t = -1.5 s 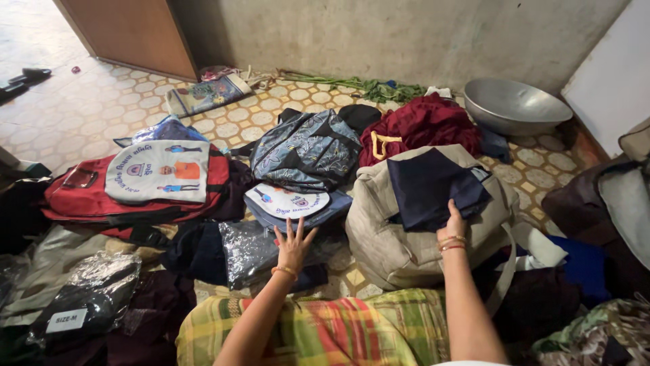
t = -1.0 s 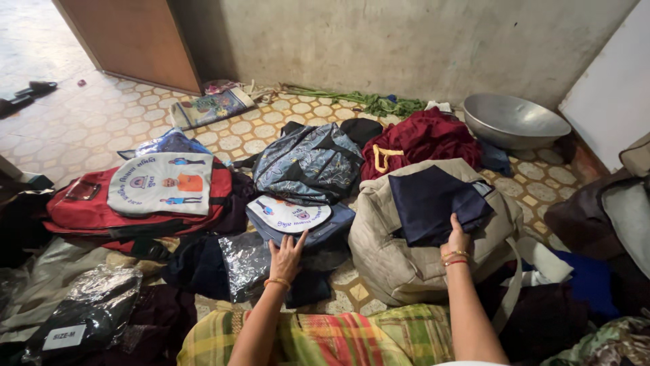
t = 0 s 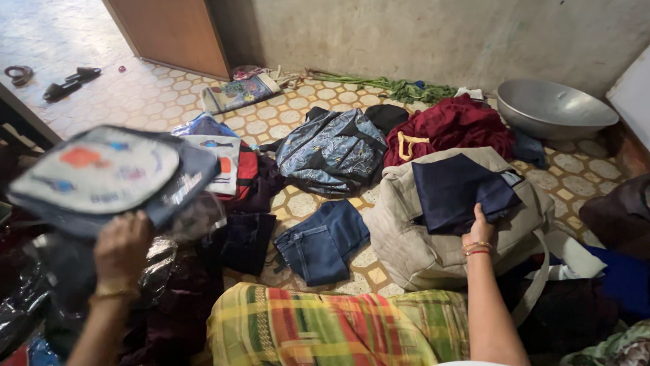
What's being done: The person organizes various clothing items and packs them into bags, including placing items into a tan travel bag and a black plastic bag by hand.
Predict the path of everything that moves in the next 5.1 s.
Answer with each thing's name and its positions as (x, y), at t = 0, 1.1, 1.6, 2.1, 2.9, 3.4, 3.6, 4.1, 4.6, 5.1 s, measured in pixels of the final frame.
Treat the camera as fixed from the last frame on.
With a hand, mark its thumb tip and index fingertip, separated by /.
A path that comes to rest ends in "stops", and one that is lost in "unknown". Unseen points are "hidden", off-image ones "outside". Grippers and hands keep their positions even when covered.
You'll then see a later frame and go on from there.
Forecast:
navy school backpack with white printed flap: (114, 178) (156, 226) stops
blue denim jeans: (323, 242) (329, 237) (168, 195) (162, 241) stops
blue-black patterned plastic duffel bag: (330, 150) (330, 150) (330, 150) (330, 150) (337, 147) (319, 215) (311, 223) (311, 227) (314, 226) (308, 223)
left hand: (144, 224)/(139, 216) (309, 230)/(301, 232) (170, 218)/(164, 215) (282, 185)/(282, 180) (322, 187)/(321, 189) (339, 255)/(329, 256) (302, 224)/(297, 227) (284, 237)/(270, 234) (265, 212)/(266, 220) (272, 223)/(264, 229)
right hand: (479, 199)/(478, 199) (480, 200)/(477, 200) (477, 203)/(475, 202) (479, 206)/(478, 204) (479, 214)/(477, 221) (480, 198)/(485, 207) (495, 201)/(523, 206) (326, 227)/(337, 222) (393, 177)/(392, 179) (326, 210)/(338, 203)

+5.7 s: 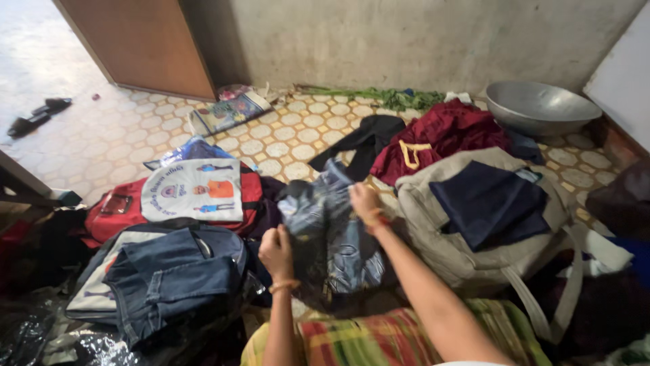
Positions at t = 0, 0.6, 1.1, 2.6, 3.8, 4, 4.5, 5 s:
blue-black patterned plastic duffel bag: (330, 236) (331, 233) (324, 243) (325, 242) (331, 255) (327, 260) (331, 246) (326, 251)
left hand: (285, 226)/(283, 240) (317, 239)/(310, 236) (335, 297)/(337, 299) (331, 265)/(328, 267) (293, 206)/(266, 196) (314, 233)/(290, 232) (270, 240)/(262, 230) (273, 250)/(265, 227)
right hand: (351, 189)/(355, 194) (351, 222)/(355, 214) (357, 258)/(360, 255) (337, 289)/(342, 284) (363, 295)/(370, 290) (330, 251)/(337, 242) (375, 200)/(378, 198) (361, 214)/(363, 196)

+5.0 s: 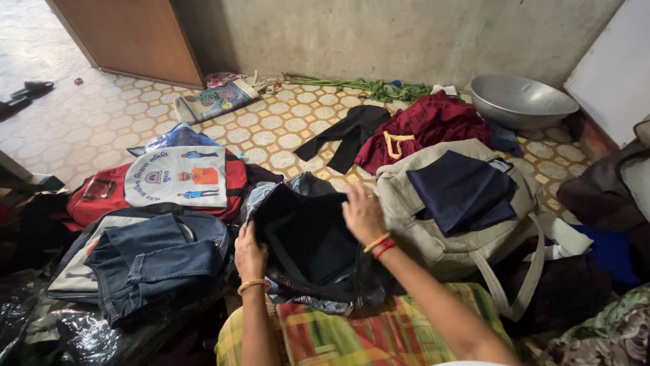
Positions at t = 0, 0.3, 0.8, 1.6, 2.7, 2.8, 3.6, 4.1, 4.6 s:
blue-black patterned plastic duffel bag: (310, 242) (307, 244) (317, 242) (316, 248) (309, 240) (309, 241) (303, 230) (299, 218) (300, 241)
folded dark navy cloth: (461, 190) (461, 190) (460, 191) (461, 152) (311, 250) (310, 253) hidden hidden hidden
left hand: (259, 242)/(250, 219) (262, 246)/(255, 214) (276, 245)/(261, 208) (272, 240)/(260, 209) (272, 240)/(264, 203) (275, 238)/(266, 202) (278, 229)/(267, 195) (281, 228)/(273, 194) (284, 231)/(272, 197)
right hand: (344, 206)/(346, 189) (314, 252)/(312, 226) (406, 194)/(417, 179) (475, 144)/(472, 149) (312, 221)/(314, 216) (303, 226)/(302, 225) (330, 221)/(331, 212) (283, 223)/(278, 209) (314, 247)/(308, 237)

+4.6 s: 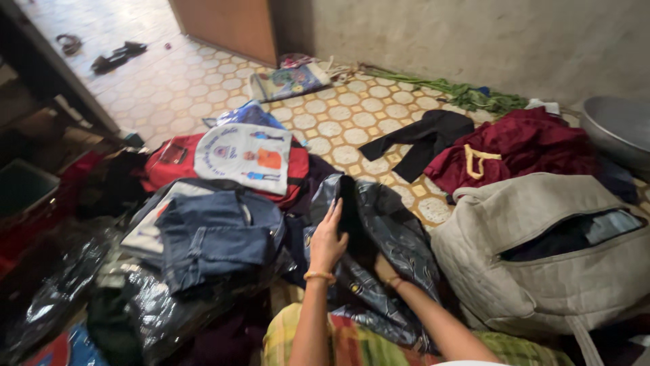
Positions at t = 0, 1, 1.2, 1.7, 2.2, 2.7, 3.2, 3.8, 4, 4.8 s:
blue denim jeans: (213, 239) (207, 235) (208, 232) (345, 270) (383, 320) (372, 282) (421, 328) (365, 319) (373, 325) (365, 330)
blue-black patterned plastic duffel bag: (371, 259) (362, 289) (367, 291) (496, 361) stops
left hand: (342, 234)/(338, 197) (200, 252)/(191, 282) (196, 245)/(177, 264) (319, 268)/(310, 239) (333, 270)/(352, 267) (220, 254)/(251, 238) (302, 297)/(290, 250) (200, 312)/(207, 279) (223, 332)/(220, 281) (209, 311)/(219, 282)
right hand: (365, 254)/(360, 242) (391, 289)/(387, 283) (397, 287)/(393, 281) (388, 257)/(377, 233) (408, 292)/(391, 291) (624, 264)/(615, 261) (468, 319)/(474, 280) (568, 294)/(560, 281) (592, 307)/(575, 298) (610, 328)/(611, 306)

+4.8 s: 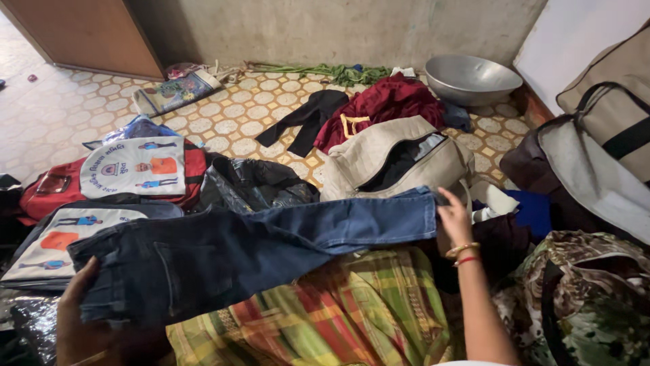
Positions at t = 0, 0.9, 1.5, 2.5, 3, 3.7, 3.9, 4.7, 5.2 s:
blue denim jeans: (249, 254) (242, 285) (256, 283) (260, 284) (315, 252) (327, 261) (311, 283) (284, 288) (336, 272)
left hand: (106, 280)/(118, 263) (102, 291)/(103, 272) (117, 287)/(111, 268) (103, 288)/(92, 285) (121, 259)/(120, 263) (168, 290)/(162, 284) (177, 296)/(168, 291) (207, 256)/(187, 240) (343, 259)/(339, 237)
right hand: (436, 209)/(435, 194) (390, 232)/(380, 226) (426, 230)/(423, 226) (403, 228)/(409, 223) (485, 188)/(485, 187) (490, 192)/(478, 195) (453, 199)/(446, 200) (338, 301)/(333, 280) (387, 257)/(384, 256)

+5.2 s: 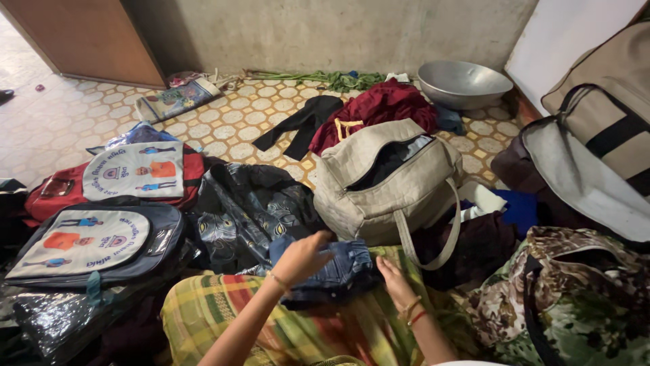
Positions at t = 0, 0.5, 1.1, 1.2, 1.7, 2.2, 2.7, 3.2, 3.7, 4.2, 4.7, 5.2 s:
blue denim jeans: (325, 270) (318, 264) (342, 188) (343, 176) (216, 216) (210, 208) (227, 229) (233, 229) (256, 216) hidden hidden hidden
blue-black patterned plastic duffel bag: (254, 219) (254, 219) (256, 227) (259, 223) (247, 215) (234, 208) (236, 209) (241, 206) (253, 213) (259, 210) (250, 203) (240, 194)
left hand: (334, 259)/(330, 238) (326, 289)/(323, 275) (237, 214)/(223, 219) (222, 209)/(215, 213) (197, 200)/(194, 205) (189, 197)/(193, 204) (194, 194)/(192, 197) (198, 199)/(196, 198) (223, 196)/(221, 195) (218, 199)/(216, 196) (209, 186)/(208, 184) (218, 186)/(216, 183)
right hand: (379, 258)/(377, 257) (352, 255)/(352, 256) (383, 197)/(378, 189) (380, 189)/(376, 180) (264, 240)/(263, 224) (241, 215)/(237, 211) (238, 234)/(233, 232) (235, 228)/(229, 229) (288, 193)/(294, 186) (298, 182)/(306, 184) (269, 176)/(268, 178) (265, 219)/(262, 192)

